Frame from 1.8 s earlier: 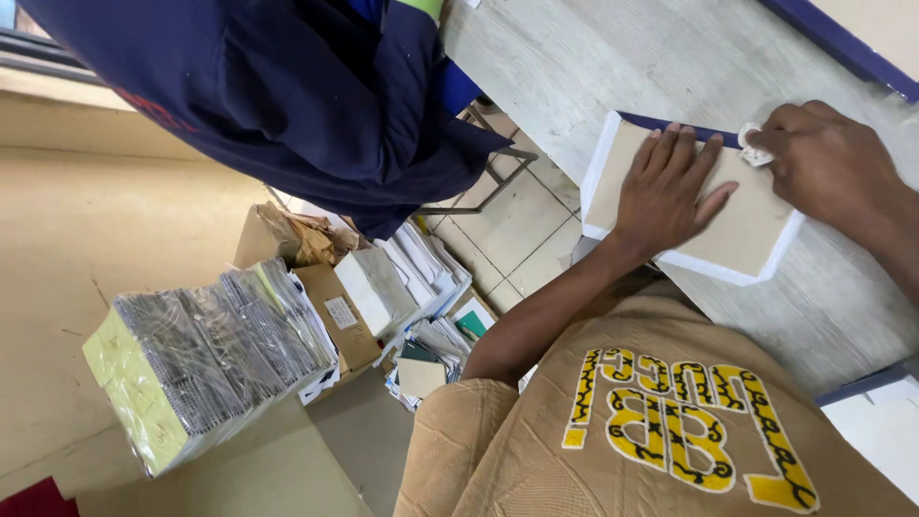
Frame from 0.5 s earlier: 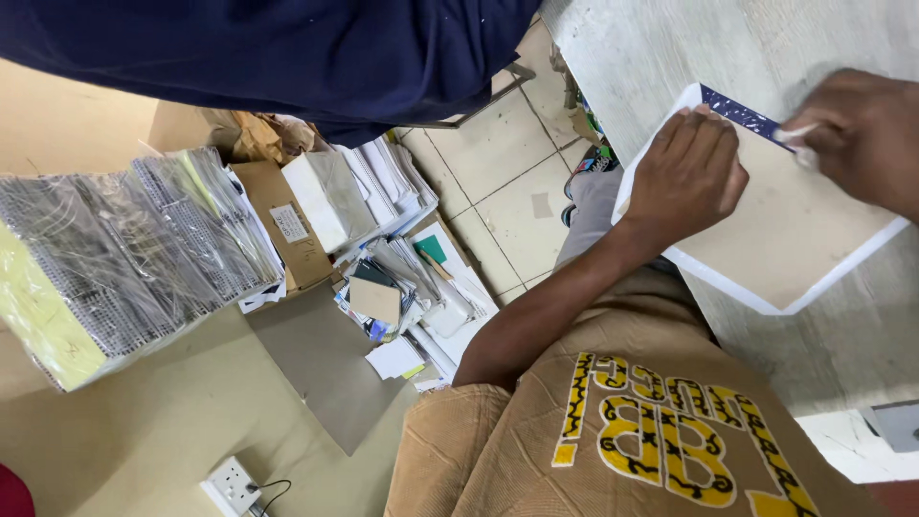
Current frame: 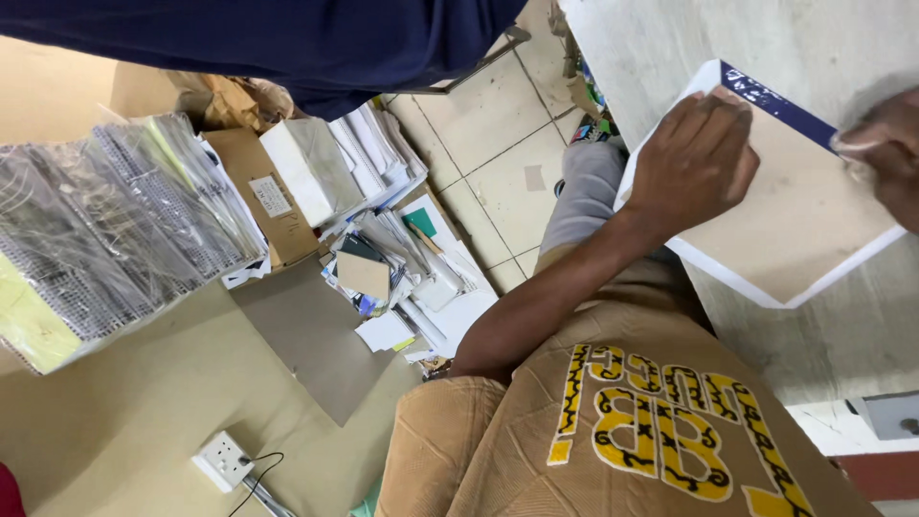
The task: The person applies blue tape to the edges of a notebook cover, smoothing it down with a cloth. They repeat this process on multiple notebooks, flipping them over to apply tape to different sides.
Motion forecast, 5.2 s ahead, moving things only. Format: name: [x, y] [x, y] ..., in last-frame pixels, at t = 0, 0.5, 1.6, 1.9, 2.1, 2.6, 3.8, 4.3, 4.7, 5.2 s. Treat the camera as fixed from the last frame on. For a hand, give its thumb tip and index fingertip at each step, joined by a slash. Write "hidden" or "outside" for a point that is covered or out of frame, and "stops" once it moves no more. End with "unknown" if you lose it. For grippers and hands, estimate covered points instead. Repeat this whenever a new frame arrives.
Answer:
cardboard notebook cover with blue edging: [761, 190] [761, 190] [774, 202] [904, 188] [868, 222] [789, 222] [781, 217] [780, 225] [757, 207] [757, 207]
crumpled white cloth: [853, 155] [866, 175] [892, 318] [899, 355] [899, 355] [899, 355] [899, 355] [899, 355] [826, 347] [879, 195]
left hand: [742, 140]/[747, 109] [735, 132]/[743, 106] [821, 232]/[851, 144] outside/[889, 169] outside/[901, 116] [763, 170]/[751, 149] [846, 222]/[880, 167] [831, 215]/[898, 181] [823, 250]/[868, 182] [839, 256]/[859, 194]
right hand: [843, 135]/[843, 147] [886, 183]/[865, 158] [889, 333]/[890, 325] [833, 291]/[907, 230] [880, 274]/[894, 239] [873, 217]/[865, 188] [894, 231]/outside [828, 240]/[912, 204] [792, 352]/[812, 350] [874, 211]/[870, 190]

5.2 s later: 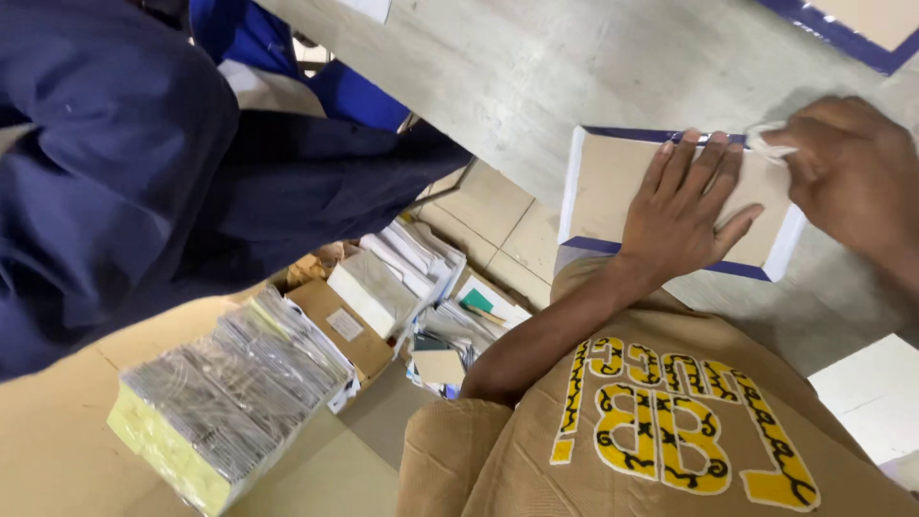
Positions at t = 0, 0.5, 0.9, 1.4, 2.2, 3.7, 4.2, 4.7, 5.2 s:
crumpled white cloth: [770, 141] [765, 135] [765, 126] [781, 121] [621, 129] [703, 133] [813, 149] outside [901, 264]
left hand: [760, 207]/[737, 152] [744, 204]/[714, 139] [702, 193]/[668, 131] [694, 173]/[658, 130] [642, 167]/[632, 164] [619, 172]/[617, 148] [619, 180]/[618, 156] [754, 219]/[723, 118] [762, 208]/[722, 130]
right hand: [788, 152]/[766, 139] [778, 129]/[769, 119] [769, 135]/[776, 129] [781, 122]/[780, 113] [631, 113]/[628, 121] [700, 119]/[716, 128] [828, 135]/[818, 129] outside outside

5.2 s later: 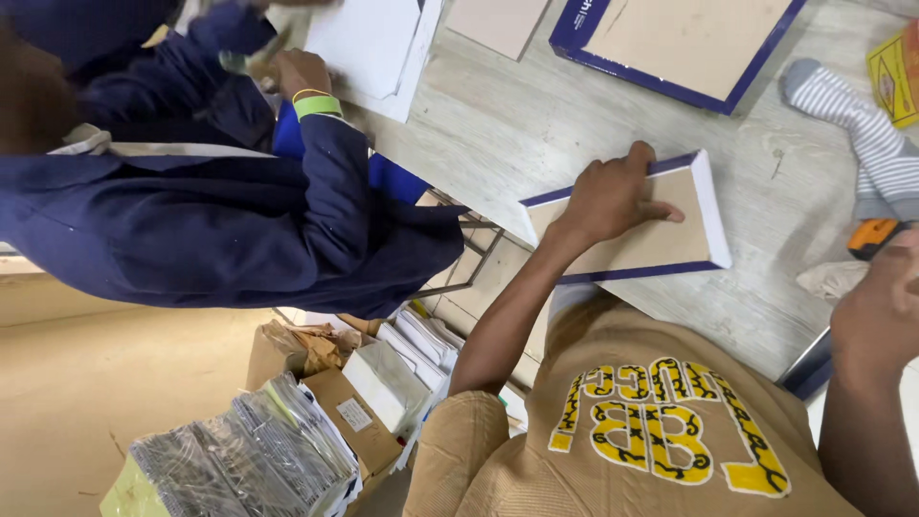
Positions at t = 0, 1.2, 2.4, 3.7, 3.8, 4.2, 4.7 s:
cardboard notebook cover with blue edging: [632, 218] [648, 267] [652, 267] [650, 223] [662, 206] [635, 210] [613, 242]
left hand: [685, 219]/[648, 172] [594, 235]/[597, 249] [570, 230]/[601, 240] [596, 206]/[601, 168] [555, 208]/[543, 152] [554, 230]/[538, 261] [575, 244]/[557, 268]
right hand: [902, 244]/[890, 243] [628, 223]/[628, 218] [645, 223]/[642, 225] [674, 172]/[686, 175] [726, 146]/[735, 148] [749, 122]/[749, 132] [615, 223]/[609, 157]

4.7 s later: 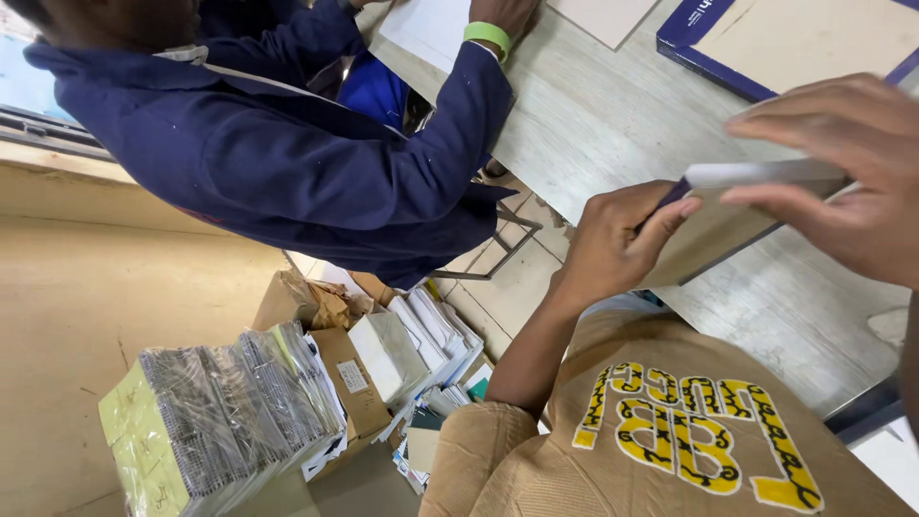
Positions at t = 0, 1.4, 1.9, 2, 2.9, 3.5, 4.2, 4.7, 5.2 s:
cardboard notebook cover with blue edging: [718, 218] [663, 206] [675, 210] [671, 214] [659, 207] [655, 213] stops
crumpled white cloth: [890, 325] [890, 325] [890, 325] [890, 325] hidden hidden hidden [655, 131] [661, 153]
left hand: [692, 204]/[656, 231] [581, 161]/[600, 184] [597, 142]/[628, 148] [598, 133]/[618, 153] [617, 142]/[620, 137] [657, 172]/[635, 139] [651, 179]/[660, 148] [647, 177]/[660, 156] [650, 187]/[645, 143]

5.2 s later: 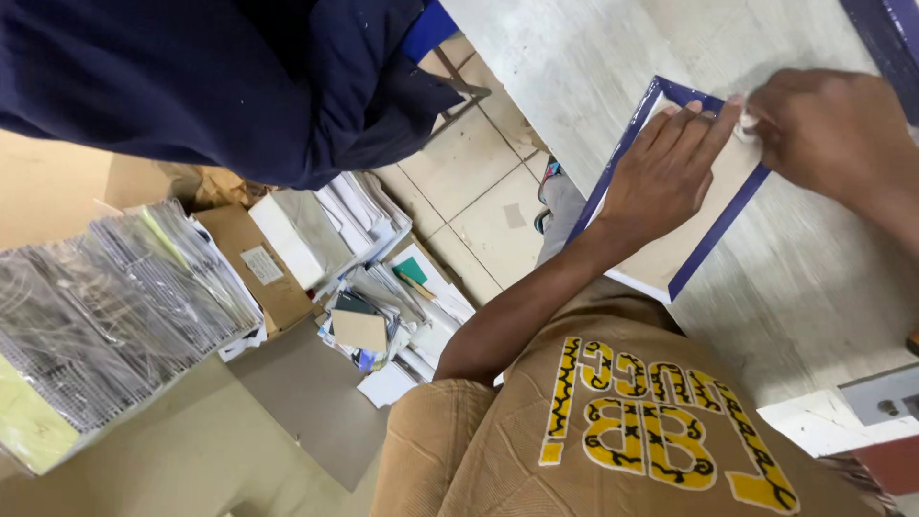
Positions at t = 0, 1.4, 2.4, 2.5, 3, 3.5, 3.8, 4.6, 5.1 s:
cardboard notebook cover with blue edging: [669, 190] [669, 190] [669, 190] [669, 190] [669, 190] [669, 190] [678, 191] [679, 189] [727, 190]
crumpled white cloth: [747, 124] [759, 123] [712, 107] [736, 131] [789, 136] [787, 129] [869, 218] [878, 171] outside
left hand: [701, 155]/[734, 105] [723, 166]/[694, 113] [713, 155]/[687, 118] [714, 158]/[690, 119] [712, 157]/[682, 121] [708, 160]/[680, 120] [729, 166]/[695, 111] [730, 60]/[695, 74] [736, 117]/[712, 148]
right hand: [769, 117]/[766, 126] [754, 110]/[745, 121] [704, 91]/[720, 103] [734, 120]/[741, 125] [785, 134]/[780, 140] [790, 114]/[788, 117] [880, 215]/[862, 204] [802, 203]/[884, 174] outside

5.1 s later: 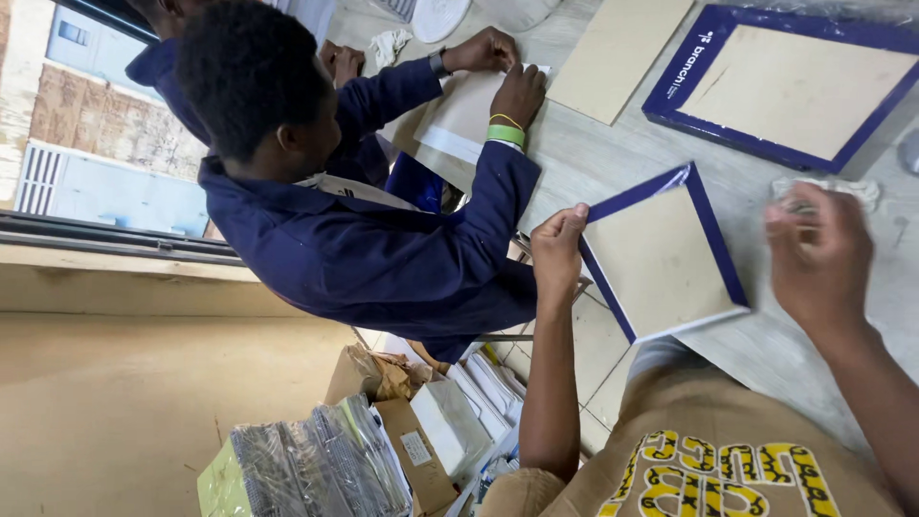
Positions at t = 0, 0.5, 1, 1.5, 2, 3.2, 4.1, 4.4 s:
cardboard notebook cover with blue edging: [661, 256] [708, 264] [711, 270] [715, 288] [740, 279] [641, 171] [696, 183] [667, 214]
left hand: [586, 208]/[592, 225] [611, 284]/[603, 315] [619, 294]/[616, 321] [592, 258]/[592, 297] [606, 257]/[603, 288] [657, 275]/[682, 323] [753, 354]/[782, 329] [735, 309]/[731, 363]
right hand: [767, 215]/[789, 186] [663, 177]/[704, 222] [682, 177]/[718, 225] [641, 207]/[677, 239] [626, 225]/[667, 238] [680, 252]/[696, 304] [828, 162]/[837, 234] [796, 174]/[820, 241]

